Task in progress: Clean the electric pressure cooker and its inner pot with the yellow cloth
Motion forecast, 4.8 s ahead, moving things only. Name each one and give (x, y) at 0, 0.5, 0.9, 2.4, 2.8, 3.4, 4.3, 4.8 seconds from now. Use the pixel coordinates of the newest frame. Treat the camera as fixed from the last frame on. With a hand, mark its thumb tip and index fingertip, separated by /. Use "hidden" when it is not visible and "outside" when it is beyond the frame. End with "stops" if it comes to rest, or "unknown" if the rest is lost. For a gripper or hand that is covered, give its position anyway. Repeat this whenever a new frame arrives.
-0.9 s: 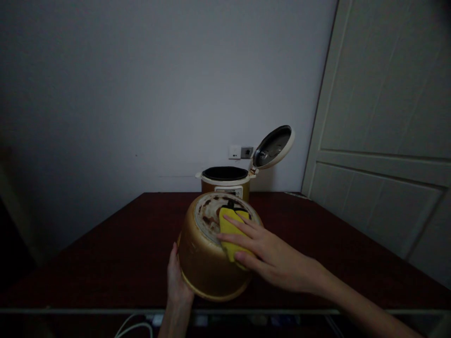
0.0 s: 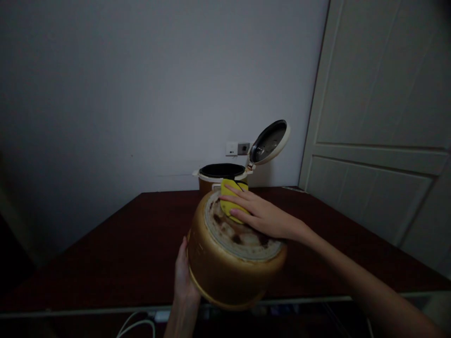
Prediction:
gold inner pot: (235, 250) (239, 247) (223, 244) (224, 242) (229, 249) (238, 240) stops
yellow cloth: (233, 199) (218, 221) (223, 225) (289, 234) stops
left hand: (193, 239)/(201, 229) (195, 235)/(205, 227) (186, 240)/(193, 231) (182, 221)/(188, 208) (190, 225)/(185, 203) (201, 227)/(204, 219) unknown
right hand: (233, 216)/(219, 200) (223, 242)/(204, 217) (225, 243)/(208, 222) (262, 199)/(246, 215) (283, 245)/(254, 213) (267, 265)/(275, 219) (257, 262)/(272, 227) (279, 249)/(279, 221)

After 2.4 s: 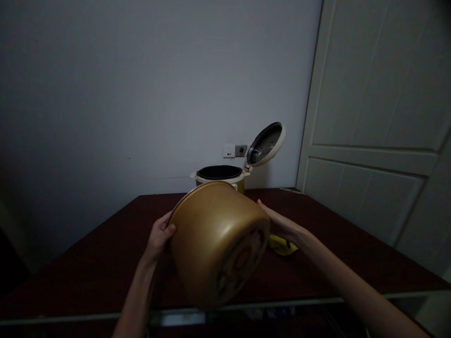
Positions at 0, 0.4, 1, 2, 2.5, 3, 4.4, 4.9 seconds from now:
gold inner pot: (219, 244) (223, 251) (234, 242) stops
yellow cloth: (282, 246) (282, 246) (282, 246) (282, 246) (282, 246) (278, 233) hidden (211, 238)
left hand: (176, 224)/(183, 210) (184, 228)/(180, 206) (197, 230)/(200, 221) unknown
right hand: (257, 201)/(242, 217) (276, 247)/(250, 215) (262, 267)/(270, 220) (252, 264)/(268, 229) (275, 251)/(274, 223) (283, 243)/(277, 232) (225, 208)/(222, 205) (214, 240)/(208, 240)

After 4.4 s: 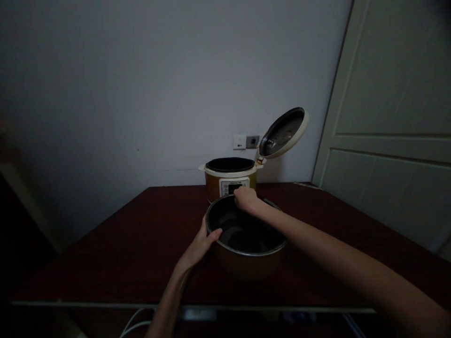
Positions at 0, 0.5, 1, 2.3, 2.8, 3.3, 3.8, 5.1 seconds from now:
yellow cloth: hidden (224, 235) hidden hidden (237, 241) (215, 207) hidden (301, 184)
left hand: (221, 228)/(216, 208) (219, 234)/(217, 209) (224, 235)/(216, 208) (230, 252)/(215, 209) stops
right hand: (237, 203)/(234, 199) (225, 236)/(219, 236) unknown

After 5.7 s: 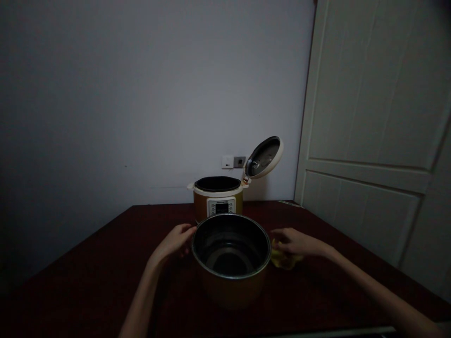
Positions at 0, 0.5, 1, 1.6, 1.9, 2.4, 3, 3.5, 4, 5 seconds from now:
gold inner pot: (231, 260) (233, 255) (223, 191) (216, 154) (216, 160) (216, 168) (218, 173) (218, 177) (218, 181) (218, 182)
left hand: (199, 228)/(196, 228) (204, 230)/(204, 233) unknown
right hand: (275, 248)/(268, 237) (263, 241)/(261, 229) (265, 163)/(258, 159) (238, 142)/(242, 141) (236, 148)/(240, 147) (235, 158)/(238, 158) (236, 164)/(238, 164) (238, 173)/(239, 172) (236, 181)/(239, 183) (235, 181)/(238, 181)

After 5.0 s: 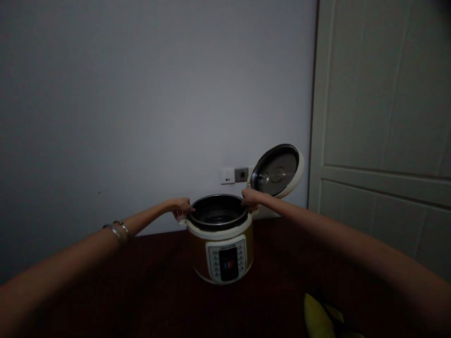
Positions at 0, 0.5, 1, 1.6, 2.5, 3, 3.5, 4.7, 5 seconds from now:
white hinged pressure cooker lid: (277, 173) (277, 173) (277, 173) (276, 173) (271, 171) (258, 169) (234, 178) (219, 207) (219, 211)
left hand: (195, 211)/(190, 214) (173, 193)/(170, 191) (165, 243)/(166, 248) (164, 245)/(165, 248) (164, 247)/(165, 247) stops
right hand: (241, 206)/(245, 205) (318, 135)/(310, 131) (302, 179)/(297, 177) (289, 179)/(282, 178) (280, 170)/(278, 172) (266, 163)/(265, 167) (238, 162)/(235, 165) (213, 190)/(213, 181) (212, 194)/(212, 185)

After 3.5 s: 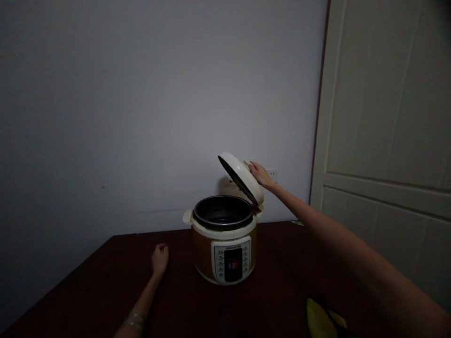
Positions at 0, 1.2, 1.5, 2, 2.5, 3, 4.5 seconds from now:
white hinged pressure cooker lid: (241, 179) (223, 207) (223, 212) stops
left hand: (165, 247)/(167, 246) (164, 247)/(166, 246) (164, 247)/(166, 246) (165, 247)/(166, 246) (151, 229)/(153, 227) (236, 188)/(235, 187) (234, 190)/(229, 193)
right hand: (246, 164)/(242, 166) (220, 190)/(220, 181) (219, 194)/(218, 185) (221, 194)/(223, 184) (281, 234)/(277, 232) (282, 256)/(276, 255) (282, 257)/(276, 256)

